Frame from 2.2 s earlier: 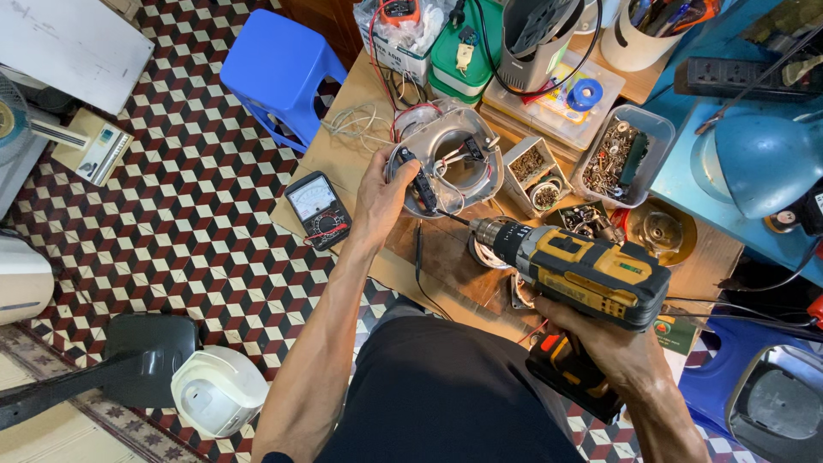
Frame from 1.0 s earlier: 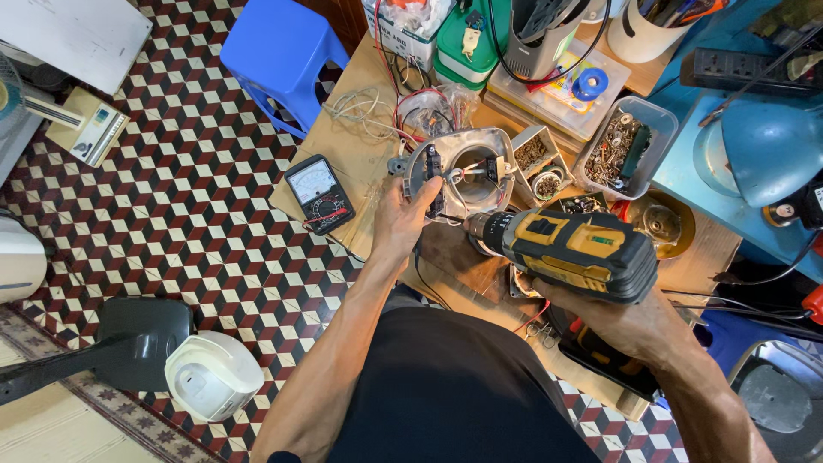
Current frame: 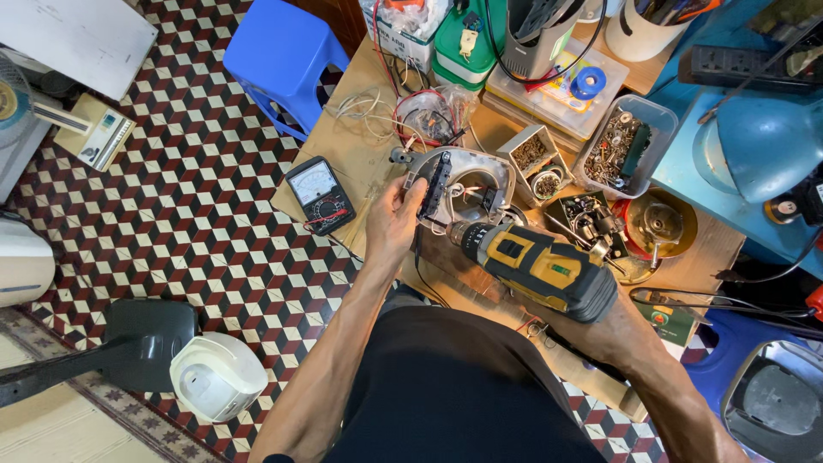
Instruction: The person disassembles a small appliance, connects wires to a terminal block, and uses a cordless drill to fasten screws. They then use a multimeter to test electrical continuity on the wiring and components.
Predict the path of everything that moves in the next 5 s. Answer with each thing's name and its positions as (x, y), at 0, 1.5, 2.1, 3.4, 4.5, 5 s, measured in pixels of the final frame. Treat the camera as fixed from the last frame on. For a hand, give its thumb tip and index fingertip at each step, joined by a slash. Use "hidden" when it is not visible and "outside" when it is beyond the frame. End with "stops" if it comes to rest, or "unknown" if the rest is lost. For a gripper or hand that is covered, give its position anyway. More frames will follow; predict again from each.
gray fan stand with push buttons and cord: (459, 188) (451, 164) (478, 188) (511, 189) (464, 148) (509, 190)
yellow and black cordless drill: (543, 273) (698, 418) (769, 392) (714, 278) stops
left hand: (421, 182)/(420, 176) (408, 164)/(402, 161) (442, 187)/(429, 180) (486, 216)/(473, 204) (474, 136)/(469, 107) (526, 204)/(524, 169)
right hand: (525, 302)/(522, 274) (661, 407)/(665, 402) (757, 381)/(748, 377) (597, 256)/(588, 250) (535, 221)/(540, 203) (522, 250)/(525, 241)

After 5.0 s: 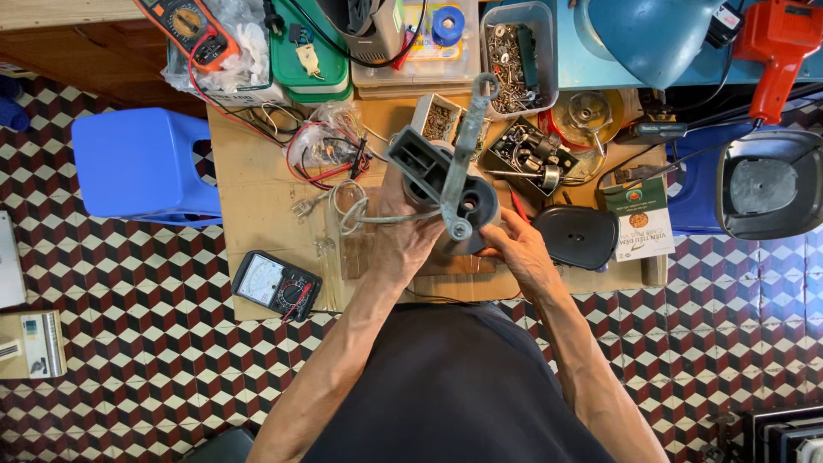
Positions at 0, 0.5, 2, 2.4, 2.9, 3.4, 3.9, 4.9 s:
gray fan stand with push buttons and cord: (437, 186) (421, 187) (432, 187) (442, 186) (433, 184) (429, 184) (423, 185) (445, 194)
left hand: (464, 205)/(440, 174) (449, 178)/(408, 152) (460, 175)/(420, 148) (466, 188)/(426, 153) (461, 180)/(417, 153) (458, 182)/(419, 165) (448, 185)/(409, 152) (463, 198)/(440, 170)
right hand: (483, 225)/(479, 209) (477, 223)/(471, 218) (466, 227)/(479, 206) (477, 216)/(481, 210) (478, 222)/(479, 207) (468, 225)/(479, 210) (462, 229)/(481, 204) (483, 214)/(477, 209)

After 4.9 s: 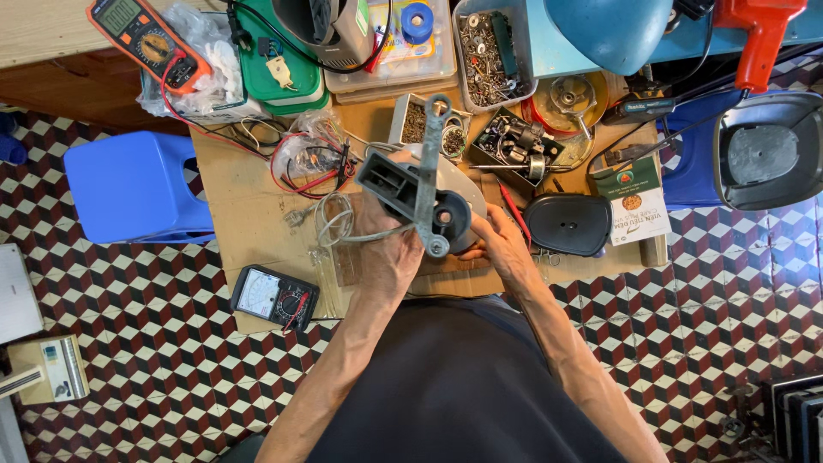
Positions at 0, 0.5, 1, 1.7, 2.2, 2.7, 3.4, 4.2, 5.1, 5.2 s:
gray fan stand with push buttons and cord: (431, 199) (437, 197) (416, 194) (418, 197) (418, 196) (415, 197) (389, 191) (374, 202) (406, 223) (404, 220)
left hand: (445, 208)/(420, 180) (458, 202)/(423, 168) (439, 194)/(405, 173) (419, 199)/(443, 179) (432, 196)/(386, 170) (434, 198)/(393, 177) (410, 187)/(389, 181) (385, 200)/(347, 175) (326, 259)/(353, 246) (340, 256)/(353, 238)
right hand: (473, 215)/(468, 208) (475, 216)/(473, 207) (462, 237)/(468, 206) (470, 218)/(471, 210) (449, 240)/(462, 202) (445, 238)/(463, 204) (442, 240)/(462, 202) (447, 238)/(461, 204) (369, 288)/(370, 274) (369, 288)/(369, 274)

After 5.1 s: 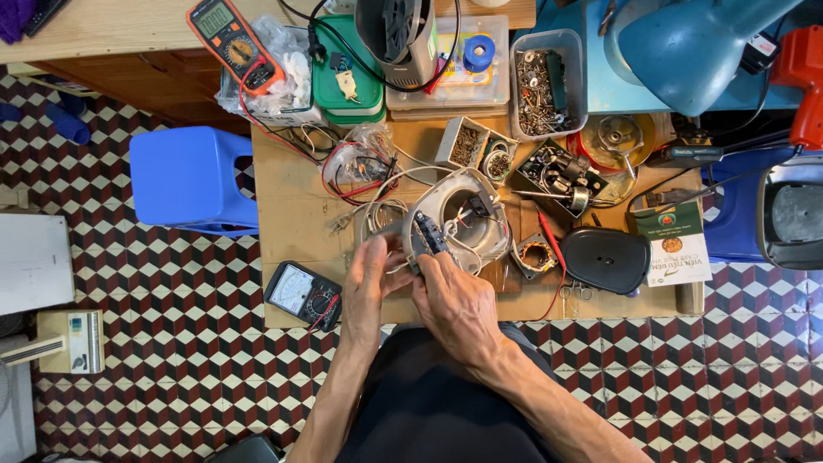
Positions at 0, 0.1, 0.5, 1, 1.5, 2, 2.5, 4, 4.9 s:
gray fan stand with push buttons and cord: (457, 225) (456, 222) (473, 215) (474, 211) (485, 209) (472, 213) (475, 244) (464, 247) (468, 247)
purple-handled screwdriver: hidden hidden hidden (633, 286) (646, 275) (760, 251) (524, 229) (512, 235) (517, 230)
left hand: (378, 249)/(398, 243) (394, 247)/(402, 235) (435, 219)/(419, 212) (435, 217)/(430, 212) (449, 207)/(436, 204) (422, 225)/(417, 198) (417, 241)/(408, 234) (420, 261)/(415, 237) (426, 260)/(419, 235)
right hand: (416, 280)/(420, 266) (416, 281)/(419, 266) (442, 285)/(436, 249) (634, 293)/(638, 290) (641, 285)/(653, 286) (815, 274)/(817, 261) (553, 243)/(531, 217) (540, 244)/(523, 221) (542, 239)/(527, 216)

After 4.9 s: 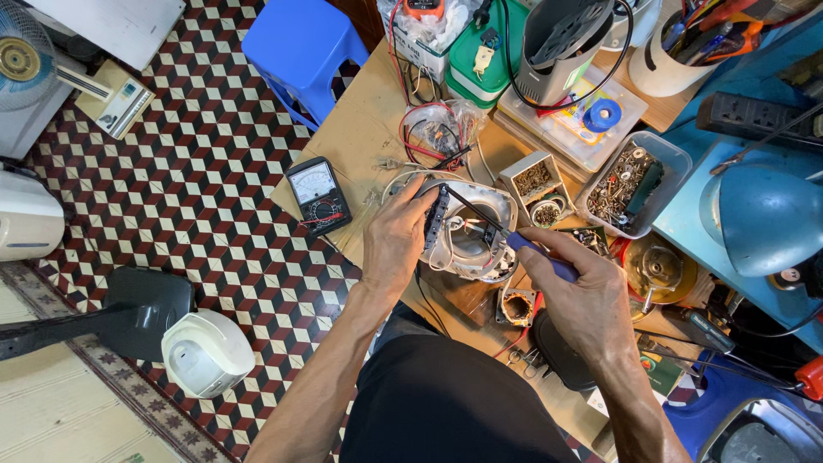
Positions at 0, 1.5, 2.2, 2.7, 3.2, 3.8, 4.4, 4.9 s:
purple-handled screwdriver: (511, 237) (515, 223) (502, 211) (497, 208) (501, 208) (498, 203) (494, 217) (496, 217)
left hand: (423, 214)/(433, 188) (434, 218)/(443, 195) (425, 215)/(433, 194) (425, 218)/(432, 193) (423, 214)/(429, 191) (422, 215)/(431, 194) (424, 224)/(433, 201) (428, 226)/(436, 206)
right hand: (524, 255)/(528, 234) (526, 219)/(548, 259) (535, 231)/(517, 197) (532, 234)/(531, 207) (522, 186)/(528, 177) (524, 233)/(512, 203) (513, 245)/(508, 216) (498, 234)/(507, 211)

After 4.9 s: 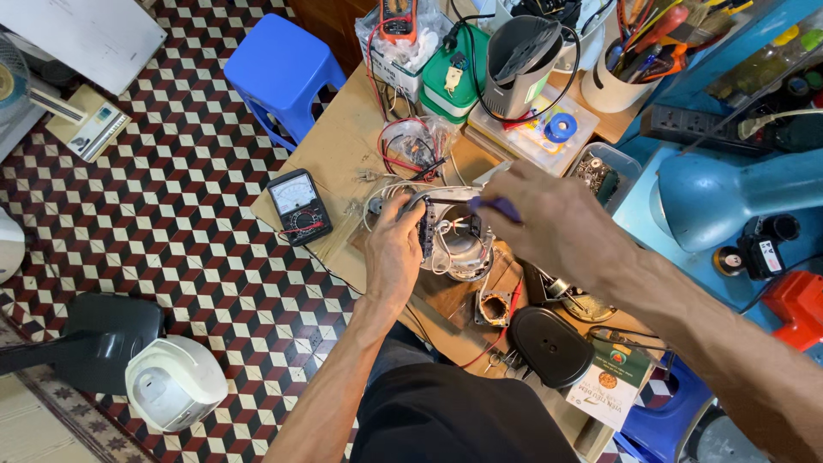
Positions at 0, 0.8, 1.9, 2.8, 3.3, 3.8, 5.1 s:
gray fan stand with push buttons and cord: (450, 231) (447, 229) (452, 227) (422, 244) (442, 195) (458, 214) (475, 241)
purple-handled screwdriver: (476, 203) (489, 220) (499, 229) (482, 276) (522, 309) (488, 291) (499, 301)
left hand: (412, 223)/(420, 204) (424, 232)/(427, 212) (430, 235)/(425, 227) (392, 200)/(410, 207) (455, 191)/(441, 175) (467, 212)/(459, 182) (474, 240)/(472, 201)
right hand: (478, 217)/(486, 198) (522, 243)/(489, 208) (506, 247)/(497, 229) (489, 303)/(487, 262) (505, 308)/(505, 308) (478, 275)/(484, 275) (491, 280)/(493, 292)

